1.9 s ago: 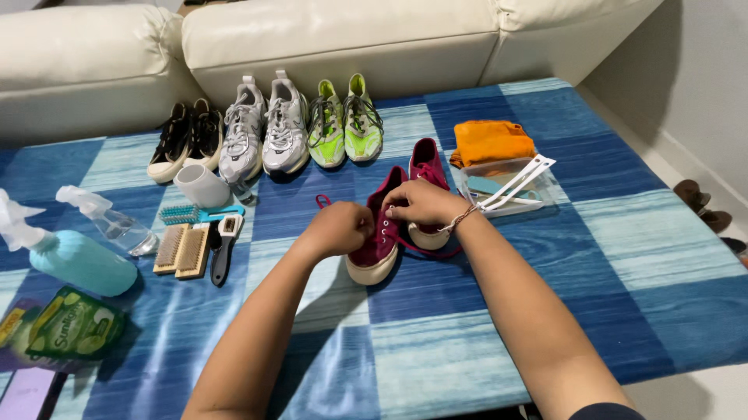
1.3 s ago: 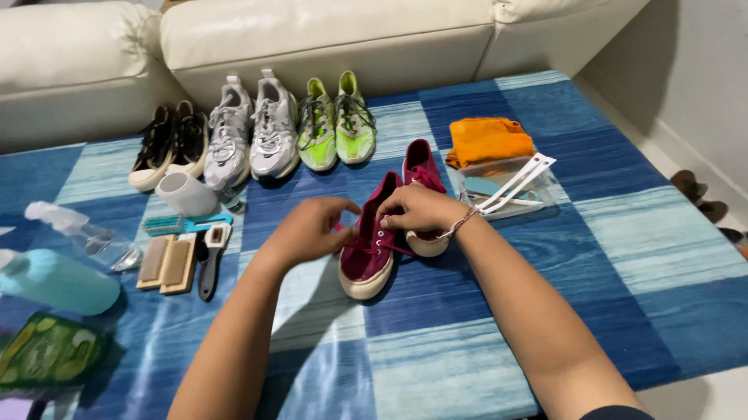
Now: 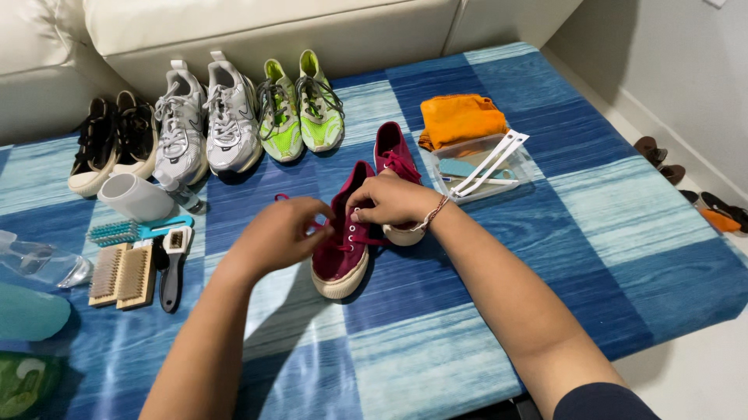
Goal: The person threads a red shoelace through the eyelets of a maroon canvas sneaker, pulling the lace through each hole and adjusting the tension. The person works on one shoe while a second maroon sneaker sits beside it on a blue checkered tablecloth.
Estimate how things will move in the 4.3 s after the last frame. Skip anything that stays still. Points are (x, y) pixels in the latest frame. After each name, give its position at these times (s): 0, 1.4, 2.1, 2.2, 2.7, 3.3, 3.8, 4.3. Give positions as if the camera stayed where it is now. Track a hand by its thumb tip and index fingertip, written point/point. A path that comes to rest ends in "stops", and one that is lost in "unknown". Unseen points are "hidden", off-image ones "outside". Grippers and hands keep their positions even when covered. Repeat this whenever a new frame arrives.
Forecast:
red shoelace: (334, 239) (352, 242) (316, 227) (321, 230) (334, 235) (333, 238) (316, 233) (310, 240)
left hand: (325, 233)/(329, 221) (339, 239)/(337, 235) (311, 224)/(315, 204) (325, 230)/(333, 209) (341, 237)/(337, 233) (330, 232)/(329, 230) (310, 217)/(307, 220) (310, 208)/(303, 205)
right hand: (352, 221)/(345, 216) (350, 223)/(343, 215) (352, 222)/(344, 215) (352, 220)/(346, 213) (353, 219)/(347, 215) (355, 219)/(347, 215) (358, 219)/(350, 214) (329, 225)/(348, 227)

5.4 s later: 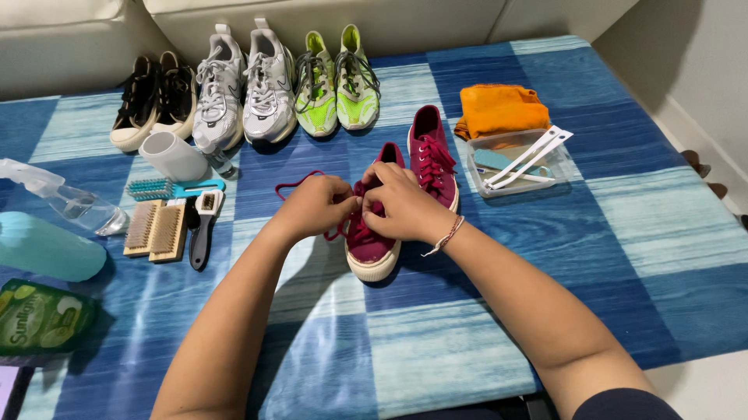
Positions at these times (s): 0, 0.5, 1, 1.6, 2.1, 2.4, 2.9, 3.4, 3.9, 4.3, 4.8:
right hand: (366, 219)/(375, 216) (365, 217)/(372, 215) (372, 220)/(385, 219) (375, 212)/(384, 209) (367, 217)/(370, 209) (376, 215)/(380, 213) (364, 220)/(368, 215) (375, 221)/(379, 216) (392, 210)/(399, 208) (368, 217)/(374, 206) (391, 206)/(402, 205)

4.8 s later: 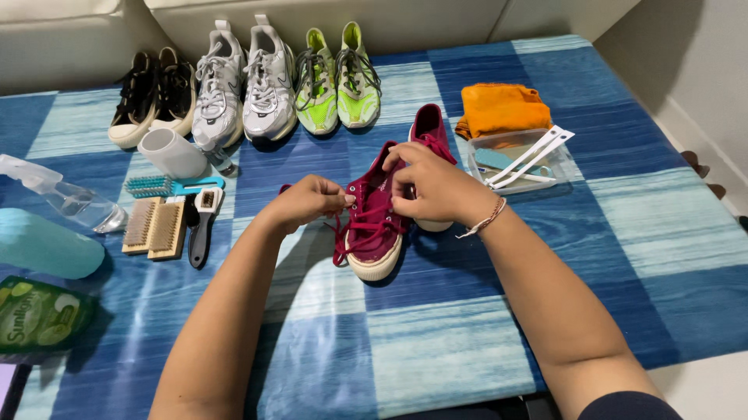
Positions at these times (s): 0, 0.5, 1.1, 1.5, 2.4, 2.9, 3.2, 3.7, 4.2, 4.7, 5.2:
red shoelace: (360, 224) (354, 234) (339, 211) (337, 224) (356, 229) (370, 218) (358, 228) (368, 222) (357, 229) stops
left hand: (349, 203)/(347, 212) (354, 231)/(354, 233) (317, 173)/(316, 183) (310, 151)/(299, 148) (353, 202)/(344, 216) stops
right hand: (392, 205)/(403, 204) (370, 217)/(375, 214) (373, 219)/(379, 215) (373, 218)/(380, 214) (371, 217)/(375, 205) (399, 196)/(410, 194) (365, 213)/(373, 200) (391, 207)/(402, 201) (368, 219)/(373, 209) (377, 218)/(384, 209) (374, 212)/(382, 204)

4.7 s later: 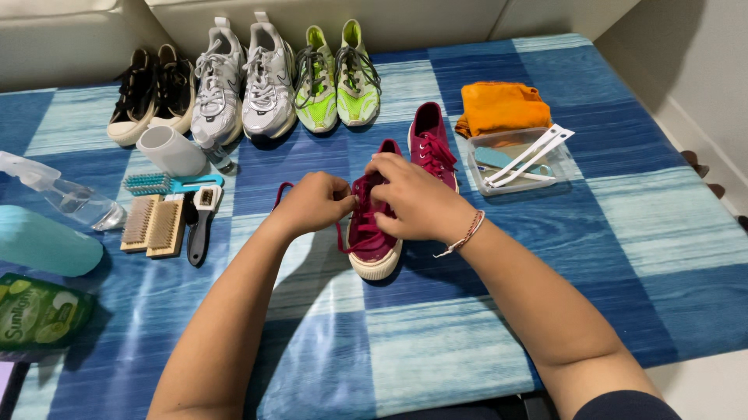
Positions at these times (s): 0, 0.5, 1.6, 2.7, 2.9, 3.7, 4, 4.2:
maroon canvas sneaker: (375, 215) (375, 215) (379, 213) (378, 216) (377, 214) (358, 218) (370, 207) (370, 206)
red shoelace: (361, 224) (360, 226) (409, 168) (391, 203) (363, 206) (328, 180) (405, 219) (416, 219)
left hand: (351, 199)/(341, 214) (350, 200)/(343, 213) (375, 243)/(360, 237) (390, 218)/(391, 214) (369, 183)/(369, 187) (305, 139)/(311, 140) (396, 272)/(398, 269) (395, 271)/(395, 275)
right hand: (376, 215)/(383, 207) (373, 209)/(381, 201) (459, 93)/(459, 95) (408, 216)/(392, 193) (401, 222)/(384, 197) (372, 195)/(373, 176) (396, 150)/(389, 152) (418, 137)/(413, 142)

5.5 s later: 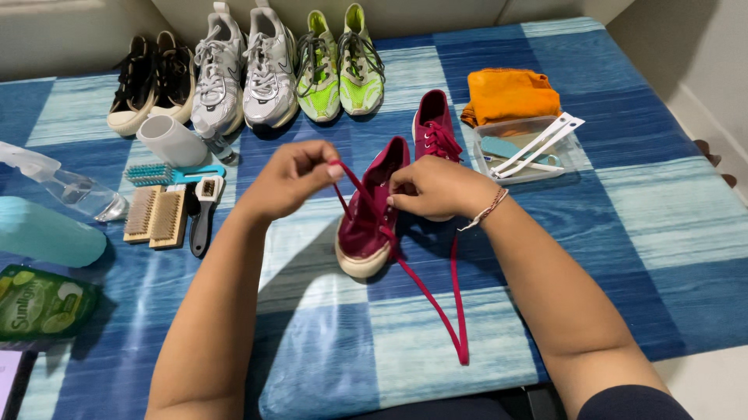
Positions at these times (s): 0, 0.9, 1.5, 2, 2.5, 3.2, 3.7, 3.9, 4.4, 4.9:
maroon canvas sneaker: (369, 212) (386, 210) (385, 210) (389, 208) stops
red shoelace: (392, 240) (392, 227) (397, 228) (397, 225) (400, 224) (405, 226) (415, 233) (416, 233) (398, 216) (413, 229)
left hand: (342, 173)/(340, 177) (295, 157)/(291, 153) (367, 196)/(363, 179) (353, 195)/(361, 196) (379, 198)/(377, 191) (389, 217)/(381, 214) (396, 228)/(395, 215) (395, 223)/(393, 218) (354, 184)/(356, 175) (396, 215)/(390, 211)
right hand: (392, 199)/(394, 199) (407, 199)/(410, 198) (406, 200)/(409, 199) (420, 203)/(416, 195) stops

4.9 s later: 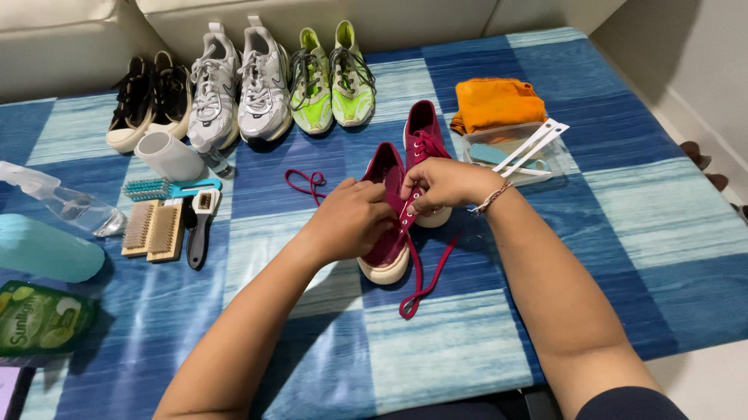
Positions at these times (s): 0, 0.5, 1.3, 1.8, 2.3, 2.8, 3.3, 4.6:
red shoelace: (407, 237) (383, 215) (380, 211) (346, 175) (384, 218) (388, 223) (383, 214) (358, 244)
left hand: (389, 223)/(384, 220) (358, 191)/(347, 196) (366, 198)/(360, 196) (379, 215)/(384, 199) (368, 204)/(362, 205) (375, 215)/(380, 200) (380, 207)/(370, 208) (328, 204)/(334, 194)
right hand: (411, 212)/(407, 200) (411, 213)/(407, 201) (416, 216)/(420, 187) (417, 212)/(432, 206) (418, 212)/(431, 204) (418, 212)/(431, 204) (417, 212)/(431, 205) (376, 218)/(382, 214)

